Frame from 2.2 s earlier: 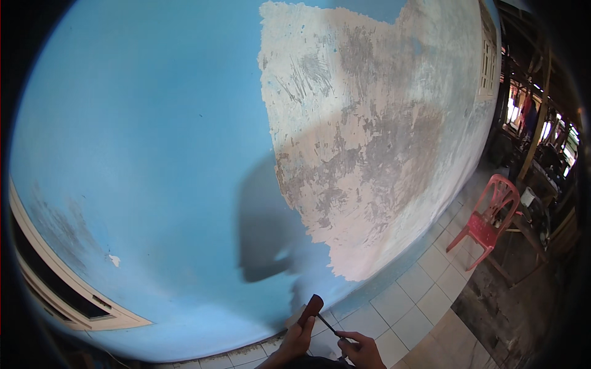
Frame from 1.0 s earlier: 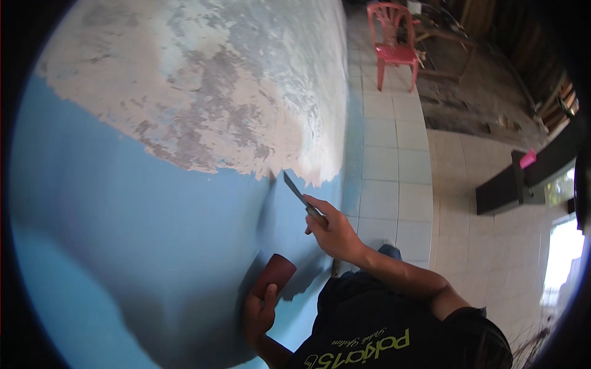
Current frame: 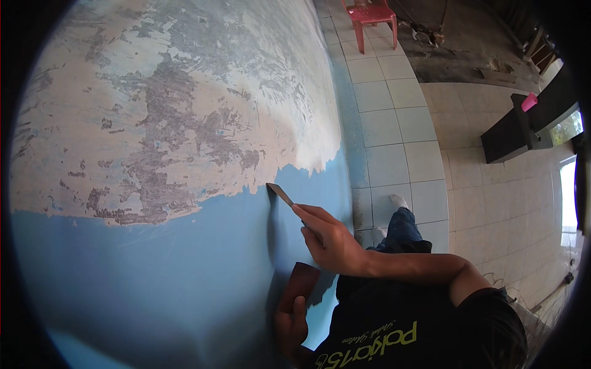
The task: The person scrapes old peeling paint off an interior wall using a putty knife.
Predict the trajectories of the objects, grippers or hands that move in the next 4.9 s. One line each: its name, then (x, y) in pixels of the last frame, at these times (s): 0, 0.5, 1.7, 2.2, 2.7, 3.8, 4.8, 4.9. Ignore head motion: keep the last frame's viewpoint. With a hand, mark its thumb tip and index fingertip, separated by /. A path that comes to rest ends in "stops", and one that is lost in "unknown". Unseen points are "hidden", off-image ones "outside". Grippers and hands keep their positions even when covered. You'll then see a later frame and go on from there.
right hand: (306, 227)/(297, 203) (306, 219)/(299, 195) (309, 224)/(299, 199) (302, 222)/(294, 204) (300, 216)/(294, 198) (298, 219)/(293, 203) (299, 223)/(297, 207) (302, 217)/(301, 202)

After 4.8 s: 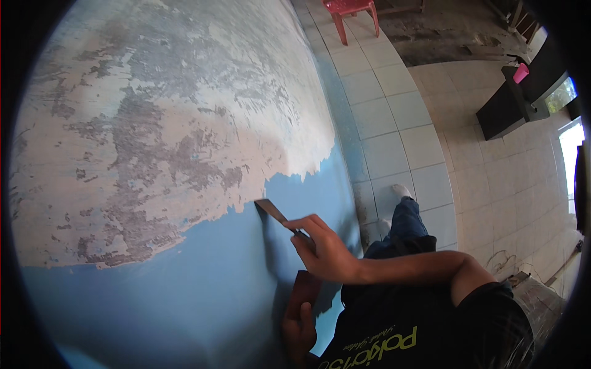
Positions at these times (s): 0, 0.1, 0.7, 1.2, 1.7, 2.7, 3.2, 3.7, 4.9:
metal putty knife: (284, 222) (289, 209) (292, 195) (292, 210) (291, 198) (289, 204) (289, 208) (288, 191) (289, 203)
right hand: (294, 232)/(289, 217) (296, 225)/(293, 211) (303, 213)/(295, 199) (304, 225)/(293, 207) (305, 218)/(293, 199) (305, 228)/(290, 208) (302, 223)/(289, 205) (299, 207)/(289, 192) (303, 218)/(290, 203)

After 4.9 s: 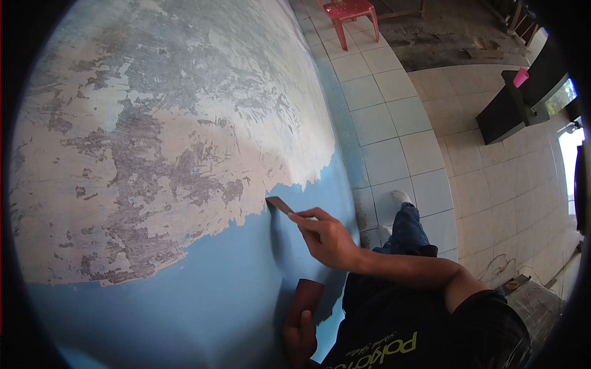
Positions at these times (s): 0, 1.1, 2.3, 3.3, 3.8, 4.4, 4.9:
metal putty knife: (291, 215) (289, 205) (290, 210) (284, 202) (282, 218) (285, 233) (283, 230)
right hand: (305, 230)/(292, 216) (302, 224)/(291, 209) (301, 224)/(289, 210) (296, 225)/(286, 208) (297, 245)/(285, 226) (299, 254)/(287, 238) (297, 250)/(284, 235)

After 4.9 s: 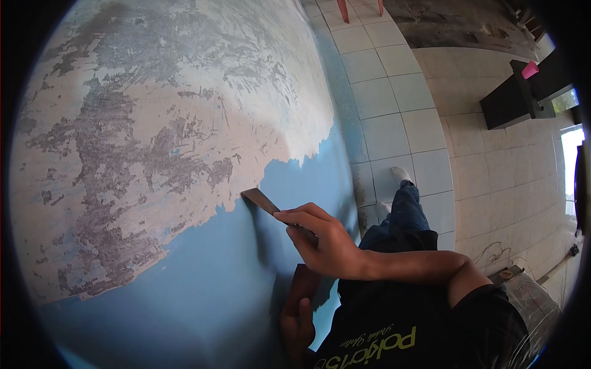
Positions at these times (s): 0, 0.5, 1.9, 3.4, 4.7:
right hand: (293, 236)/(279, 220) (293, 241)/(280, 223) (292, 230)/(281, 213) (293, 228)/(281, 214) (293, 224)/(282, 210)

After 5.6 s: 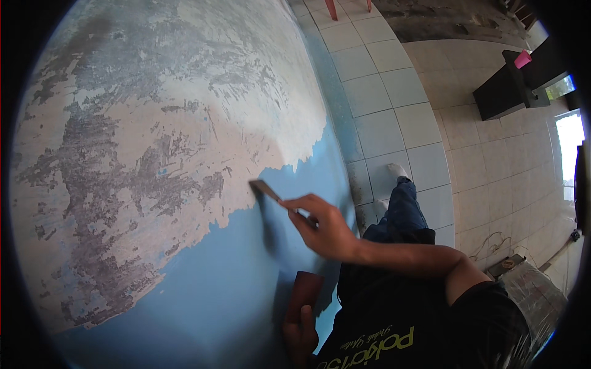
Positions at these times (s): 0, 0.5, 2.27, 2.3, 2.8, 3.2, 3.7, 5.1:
metal putty knife: (282, 202) (279, 207) (278, 203) (276, 209) (277, 203) (279, 203) (277, 204) (281, 190)
right hand: (292, 217)/(282, 204) (291, 219)/(281, 206) (287, 212)/(282, 204) (287, 216)/(281, 208) (286, 220)/(280, 209) (286, 216)/(282, 204) (286, 213)/(281, 204) (286, 203)/(283, 195)

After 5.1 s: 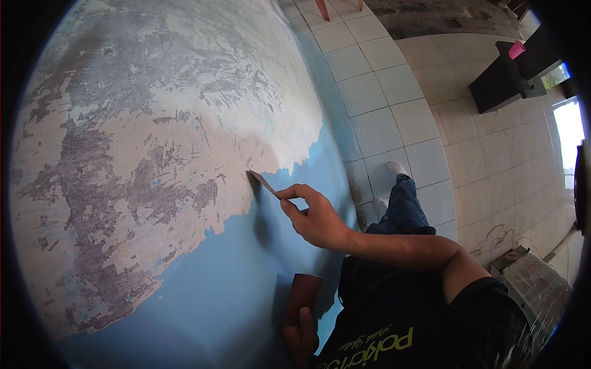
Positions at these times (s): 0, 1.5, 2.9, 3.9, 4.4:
metal putty knife: (276, 195) (298, 218) (289, 214) (275, 225) (283, 230)
right hand: (282, 208)/(279, 200) (308, 239)/(296, 211) (298, 233)/(286, 208) (289, 244)/(277, 217) (294, 243)/(283, 224)

